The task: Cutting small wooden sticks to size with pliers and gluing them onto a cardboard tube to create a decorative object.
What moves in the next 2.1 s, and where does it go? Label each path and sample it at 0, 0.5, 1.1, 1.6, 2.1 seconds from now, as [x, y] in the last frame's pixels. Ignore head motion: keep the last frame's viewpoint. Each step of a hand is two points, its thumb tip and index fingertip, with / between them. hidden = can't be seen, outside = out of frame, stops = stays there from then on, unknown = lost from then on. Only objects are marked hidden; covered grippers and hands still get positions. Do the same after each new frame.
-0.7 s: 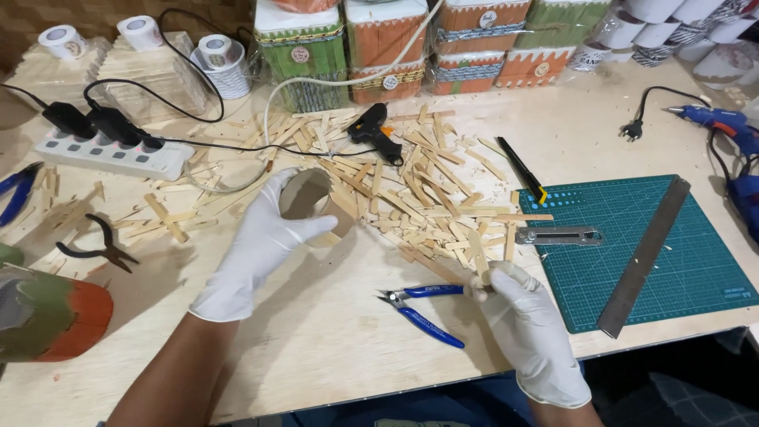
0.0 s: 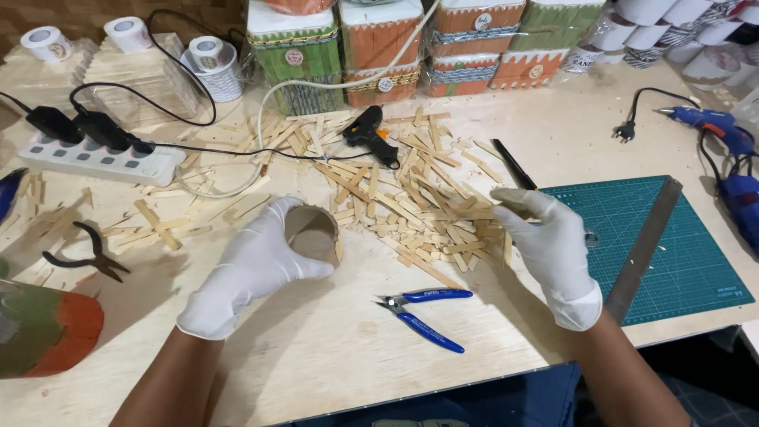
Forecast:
cardboard tube with glued sticks: [312, 236] [314, 240] [321, 223] [331, 228] [327, 235]
left hand: [336, 273]/[302, 208] [334, 281]/[303, 208] [338, 254]/[314, 197] [343, 240]/[331, 191] [350, 276]/[322, 200]
right hand: [489, 212]/[497, 195] [479, 178]/[482, 172] [474, 178]/[479, 171] [474, 196]/[479, 186] [466, 194]/[469, 193]

